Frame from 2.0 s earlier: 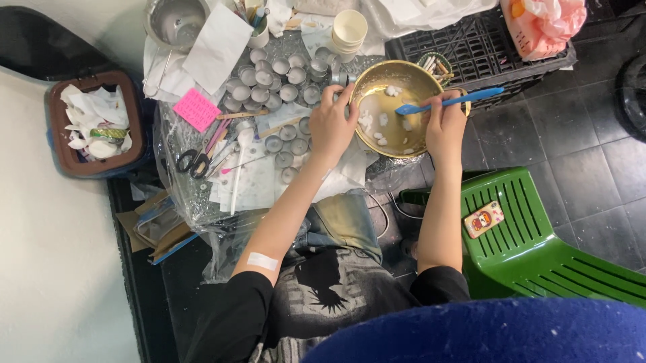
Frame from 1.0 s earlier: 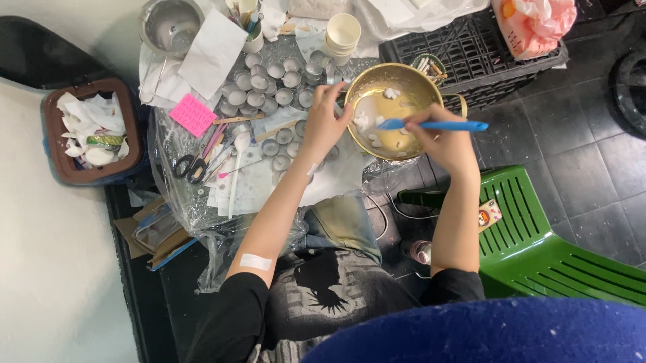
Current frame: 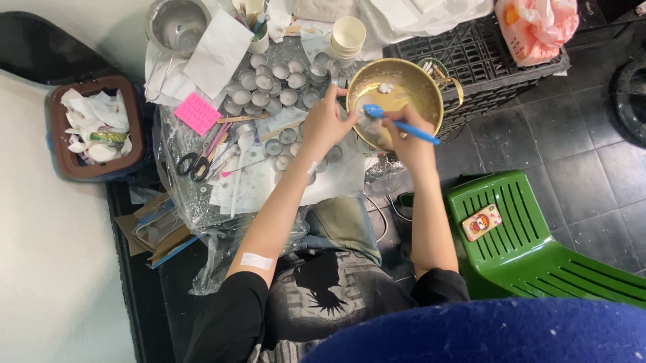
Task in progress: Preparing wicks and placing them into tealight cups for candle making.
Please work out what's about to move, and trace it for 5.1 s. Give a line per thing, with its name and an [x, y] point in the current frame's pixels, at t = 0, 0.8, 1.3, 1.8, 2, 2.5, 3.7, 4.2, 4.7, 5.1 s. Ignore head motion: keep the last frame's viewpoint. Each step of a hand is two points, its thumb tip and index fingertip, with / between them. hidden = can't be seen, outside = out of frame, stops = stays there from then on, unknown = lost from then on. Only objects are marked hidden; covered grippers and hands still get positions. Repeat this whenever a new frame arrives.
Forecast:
blue silicone spatula: [402, 126] [416, 129] [399, 140] [388, 142] [382, 147] [410, 145] [423, 137] [415, 144] [408, 131] [407, 118]
right hand: [385, 120]/[393, 120] [395, 126]/[399, 131] [377, 139]/[386, 141] [370, 136]/[376, 140] [367, 141]/[373, 141] [390, 136]/[390, 136] [401, 129]/[402, 137] [387, 143]/[386, 133] [377, 141]/[381, 137] [379, 127]/[387, 119]

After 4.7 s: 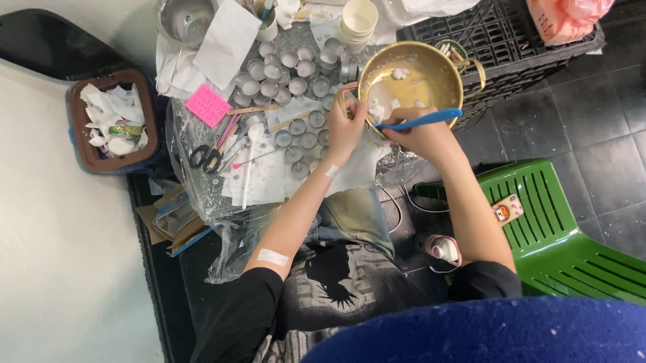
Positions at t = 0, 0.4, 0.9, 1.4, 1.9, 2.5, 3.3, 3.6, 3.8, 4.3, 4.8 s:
blue silicone spatula: [418, 121] [417, 108] [440, 43] [445, 48] [452, 38] [412, 91] [382, 114] [382, 114] [415, 78] [460, 77] [470, 112]
right hand: [385, 132]/[390, 128] [388, 118]/[396, 110] [396, 68]/[399, 61] [410, 58]/[418, 57] [411, 50]/[416, 57] [393, 82]/[398, 68] [400, 84]/[392, 70] [395, 126]/[377, 106] [405, 85]/[399, 72] [443, 72]/[449, 72] [454, 102]/[461, 107]

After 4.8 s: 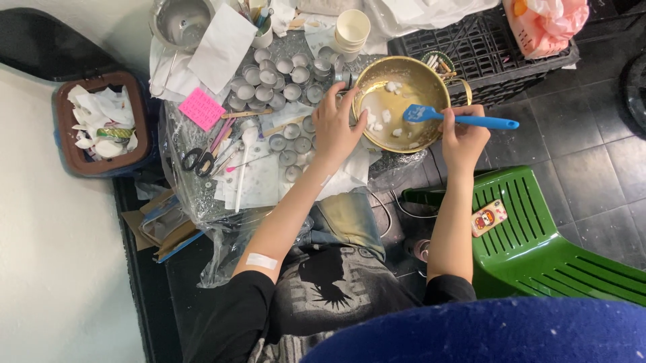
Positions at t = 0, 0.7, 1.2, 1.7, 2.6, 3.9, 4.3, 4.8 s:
blue silicone spatula: [461, 119] [464, 109] [465, 112] [465, 109] [465, 110] [428, 145] [427, 133] [452, 128]
left hand: [365, 113]/[355, 89] [370, 104]/[367, 88] [399, 95]/[390, 84] [391, 91]/[386, 81] [391, 81]/[389, 82] [365, 123]/[352, 117] stops
right hand: [446, 109]/[453, 114] [453, 99]/[457, 102] [457, 100]/[459, 104] [459, 96]/[460, 102] [459, 97]/[460, 103] [408, 140]/[424, 143] [416, 123]/[426, 126] [440, 118]/[450, 121]

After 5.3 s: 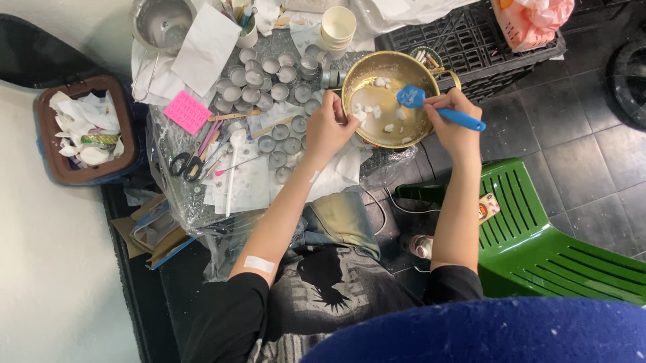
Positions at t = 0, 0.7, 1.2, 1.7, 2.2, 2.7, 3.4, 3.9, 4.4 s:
blue silicone spatula: [441, 111] [455, 106] [453, 75] [464, 76] [465, 103] [457, 144] [273, 184] [200, 181] [194, 178]
thin metal pick with pink end: [238, 164] [238, 164] [238, 164] [238, 164] [238, 164] [238, 164] [238, 164] [238, 164] [285, 138]
left hand: [354, 115]/[339, 108] [351, 112]/[337, 107] [348, 113]/[333, 81] [351, 114]/[335, 85] [336, 117]/[318, 91] [262, 185]/[265, 180] [300, 221]/[296, 220] [231, 205]/[224, 211] [230, 154]/[214, 148]
right hand: [428, 104]/[439, 106] [438, 103]/[450, 101] [439, 74]/[449, 74] [443, 78]/[453, 78] [445, 95]/[453, 95] [462, 132]/[464, 138] [271, 190]/[270, 187] [244, 174]/[236, 169] [288, 138]/[291, 134]

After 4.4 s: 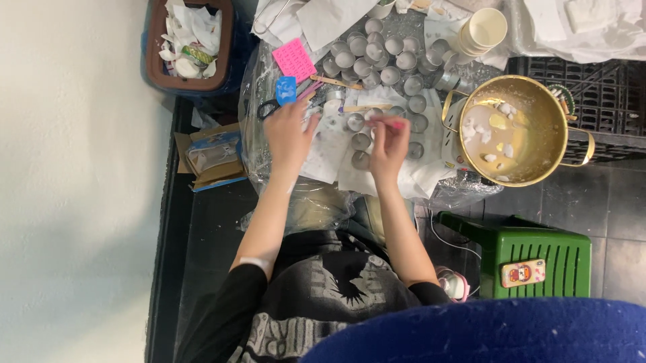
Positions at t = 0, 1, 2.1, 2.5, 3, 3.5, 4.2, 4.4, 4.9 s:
thin metal pick with pink end: [382, 122] [399, 150] [435, 174] [438, 182] [544, 170] [555, 157] [541, 178] [469, 183] [437, 180]
aluminium tealight cup: hidden [388, 138] [376, 151] [388, 166] [375, 162] [375, 162] [382, 163] [385, 163] [392, 165]
left hand: [318, 116]/[307, 104] [375, 149]/[380, 137] [375, 159]/[376, 133] [383, 170]/[396, 160] [376, 161]/[380, 157] [377, 160]/[381, 157] [382, 165]/[392, 157] [383, 164]/[398, 158] [381, 161]/[394, 166]
right hand: [379, 123]/[384, 120] [398, 149]/[389, 145] [417, 171]/[427, 169] [410, 175]/[426, 177] [518, 149]/[538, 157] [516, 137]/[544, 146] [568, 166]/[527, 157] [445, 175]/[457, 179] [409, 171]/[418, 173]

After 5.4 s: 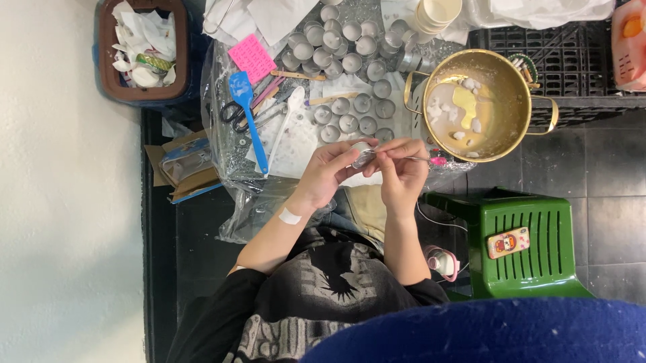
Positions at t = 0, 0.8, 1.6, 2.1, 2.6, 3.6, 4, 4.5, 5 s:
thin metal pick with pink end: [408, 157] [405, 152] [406, 155] [397, 158] [395, 157] [421, 129] [549, 99] [475, 132] [468, 142]
aluminium tealight cup: [361, 153] [359, 155] [367, 148] [362, 150] [363, 150] [390, 116] [483, 66] [447, 109] [440, 115]
left hand: [352, 151]/[358, 162] [355, 151]/[359, 165] [362, 159]/[371, 157] [362, 162]/[370, 164] [364, 164]/[372, 163] [377, 124]/[398, 112] [478, 62]/[492, 51] [425, 107]/[447, 103] [421, 108]/[450, 103]
right hand: [381, 152]/[393, 153] [376, 154]/[389, 152] [388, 152]/[400, 153] [379, 154]/[392, 155] [383, 156]/[392, 157] [420, 122]/[418, 125] [546, 81]/[544, 88] [468, 117]/[474, 126] [452, 120]/[464, 134]

